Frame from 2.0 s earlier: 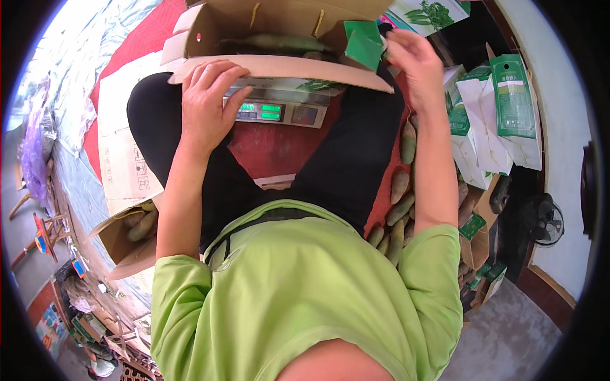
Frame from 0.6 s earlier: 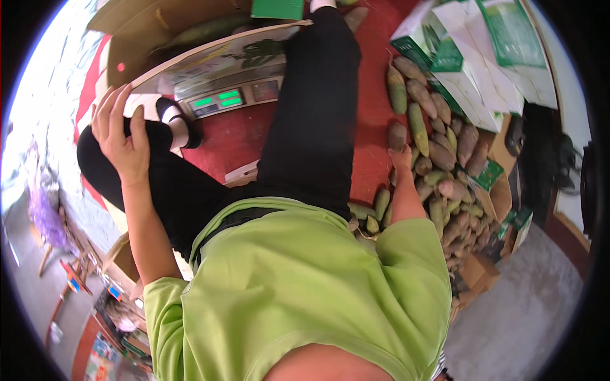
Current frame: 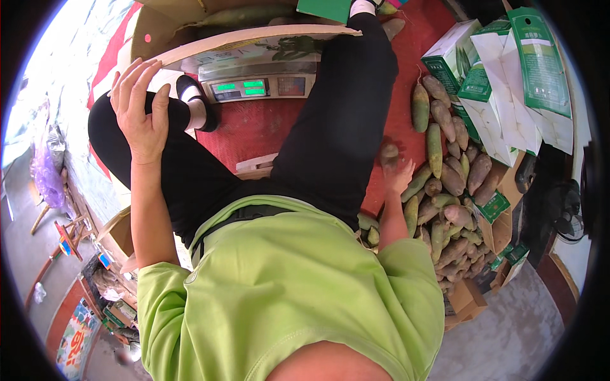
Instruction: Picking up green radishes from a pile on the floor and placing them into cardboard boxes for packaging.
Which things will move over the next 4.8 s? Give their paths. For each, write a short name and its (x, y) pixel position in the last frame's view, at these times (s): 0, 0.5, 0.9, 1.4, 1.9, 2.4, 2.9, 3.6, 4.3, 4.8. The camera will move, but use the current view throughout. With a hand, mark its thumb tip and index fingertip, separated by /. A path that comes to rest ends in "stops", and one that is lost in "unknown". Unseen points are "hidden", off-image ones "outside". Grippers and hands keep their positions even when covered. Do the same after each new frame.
green and white radish gift box: (118, 238) (118, 238) (118, 238) (118, 238) (118, 238) (118, 238) (118, 238) (120, 246) (147, 218) (166, 240)
brownish radish: (389, 155) (405, 136) (423, 115) outside (176, 28) stops
left hand: (167, 79)/(158, 60) (172, 88)/(167, 74) (180, 88)/(172, 75) (181, 87)/(172, 73) (178, 84)/(169, 68) (177, 83)/(169, 67) (172, 81)/(161, 63) (131, 213)/(116, 205) (179, 235)/(175, 232) (192, 272)/(185, 271)
right hand: (389, 166)/(411, 159) (369, 158)/(377, 153) (411, 121)/(432, 106) outside outside (385, 150)/(384, 147) (372, 163)/(370, 161) (288, 128)/(285, 128) (277, 125)/(275, 125) (277, 120)/(275, 120)

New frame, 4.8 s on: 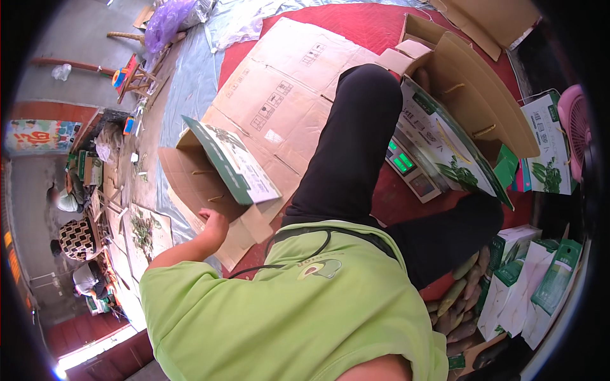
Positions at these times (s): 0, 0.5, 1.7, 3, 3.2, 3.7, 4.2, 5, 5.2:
green and white radish gift box: (456, 119) (456, 119) (456, 119) (465, 119) (463, 107) (395, 30) (236, 43) (211, 135) (245, 135)
green and white radish gift box: (219, 181) (217, 204) (207, 191) stops
left hand: (216, 226)/(209, 219) (225, 249)/(220, 244) (305, 128)/(319, 117) (445, 129)/(444, 129) (444, 118)/(442, 118) (354, 37)/(357, 39) (209, 77)/(211, 80) (229, 128)/(232, 117) (269, 146)/(275, 124)
right hand: (386, 192)/(383, 190) (422, 200)/(420, 197) (431, 246)/(430, 244) (521, 140)/(525, 140) (522, 128)/(527, 129) (474, 7)/(481, 6) (308, 19)/(316, 18) (282, 126)/(288, 126) (303, 91)/(305, 92)

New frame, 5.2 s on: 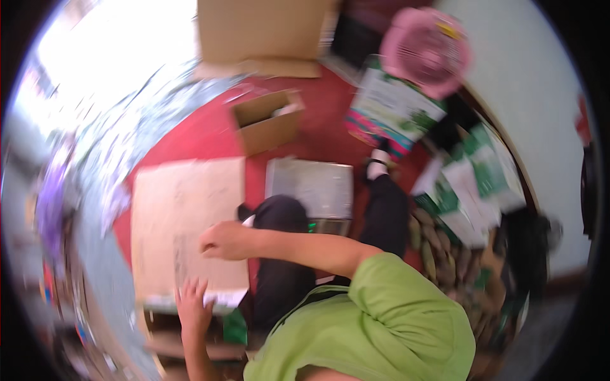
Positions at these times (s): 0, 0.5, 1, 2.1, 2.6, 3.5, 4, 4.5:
green and white radish gift box: (494, 167) (494, 167) (494, 167) (504, 179) (517, 162) (332, 163) (341, 166) (342, 167)
left hand: (214, 301)/(205, 283) (223, 274)/(214, 259) (344, 203)/(354, 190) (332, 203)/(336, 193) (333, 200)/(336, 191) (299, 189)/(301, 186) (311, 189)/(316, 181) (307, 190)/(309, 187)
right hand: (207, 255)/(208, 252) (369, 156)/(366, 150) (450, 157)/(462, 154) (485, 157)/(489, 161) (548, 177)/(546, 171) (394, 168)/(393, 172) (406, 171)/(403, 166) (421, 213)/(422, 208)

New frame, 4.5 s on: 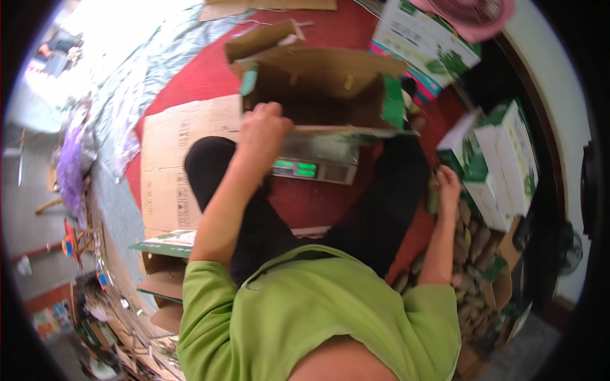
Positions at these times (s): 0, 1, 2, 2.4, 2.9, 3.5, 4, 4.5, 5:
green and white radish gift box: (322, 103) (324, 108) (333, 110) (331, 109) (328, 107) (331, 112) (330, 112) (324, 110) (330, 109)
plump green radish: hidden (415, 296) (434, 236) (457, 124) (309, 115) hidden hidden hidden hidden
left hand: (281, 129)/(286, 125) (251, 129)/(265, 119) (263, 138)/(277, 128) (263, 142)/(276, 132) (266, 140)/(278, 131) (254, 140)/(271, 129) (253, 136)/(270, 125) (248, 138)/(266, 125) (256, 142)/(272, 129)
right hand: (438, 172)/(440, 166) (411, 269)/(414, 269) (424, 250)/(436, 241) (443, 149)/(459, 114) (337, 134)/(325, 110) (397, 102)/(396, 88) (407, 250)/(409, 248) (445, 265)/(439, 269) (444, 271)/(437, 271)

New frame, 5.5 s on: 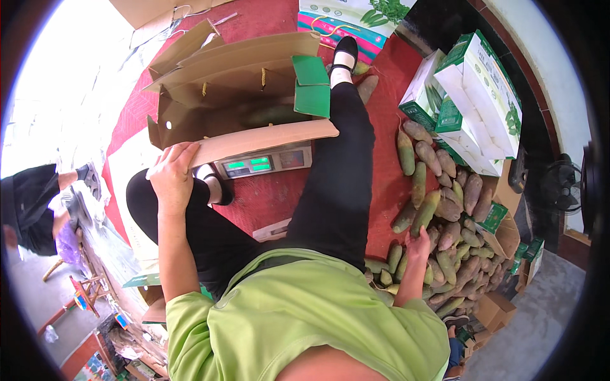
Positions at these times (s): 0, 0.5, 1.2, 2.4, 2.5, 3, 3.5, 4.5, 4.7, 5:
green and white radish gift box: (243, 100) (237, 103) (243, 103) (244, 102) (246, 102) (242, 107) (240, 106) (222, 108) (229, 106) (238, 105)
long green radish with pale tip: (425, 213) (343, 91) (268, 100) stops
long yellow-green radish: (418, 184) (418, 184) (418, 184) (412, 186) (415, 186) (410, 190) (391, 199) (224, 119) (230, 111) (239, 113)
left hand: (187, 159)/(195, 144) (191, 159)/(200, 142) (192, 158)/(201, 143) (183, 163)/(193, 143) (183, 163)/(194, 143) (187, 164)/(196, 145) (196, 159)/(201, 143) (202, 157)/(205, 147) (206, 160)/(210, 144) (192, 158)/(201, 143)
right hand: (424, 226)/(419, 224) (411, 125)/(394, 104) (271, 88)/(268, 69) (395, 202)/(404, 205) (399, 197)/(408, 201) (399, 193)/(400, 197) (389, 210)/(385, 208) (256, 111)/(264, 105) (244, 118)/(245, 100) (296, 76)/(287, 62)

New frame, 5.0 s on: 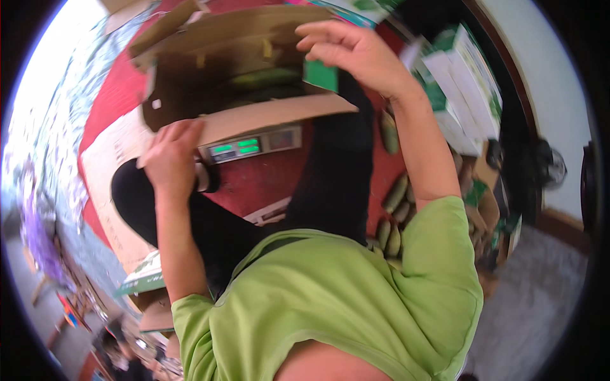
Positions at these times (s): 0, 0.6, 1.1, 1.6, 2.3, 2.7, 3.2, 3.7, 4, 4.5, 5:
dark green radish: (396, 193) (393, 189) (390, 192) (389, 192) (389, 162) (437, 88) (233, 59) (232, 93) stops
green radish with thin root: (389, 131) (389, 131) (389, 131) (389, 131) (389, 131) (389, 131) (389, 131) (389, 131) (389, 131) (387, 134) (364, 122)
left hand: (189, 140)/(199, 123) (175, 143)/(191, 120) (170, 144)/(186, 120) (169, 148)/(186, 122) (187, 143)/(199, 124) (189, 144)/(201, 123) (195, 145)/(205, 125) (186, 145)/(200, 123) (182, 147)/(195, 123) (177, 153)/(191, 126) (179, 150)/(184, 127)
right hand: (318, 52)/(304, 37) (382, 201)/(385, 197) (388, 200)/(395, 203) (387, 198)/(384, 187) (383, 173)/(392, 160) (449, 96)/(458, 77) (237, 79)/(236, 43) (377, 59)/(374, 43) (398, 140)/(402, 137) (387, 150)/(400, 146) (382, 141)/(385, 125)

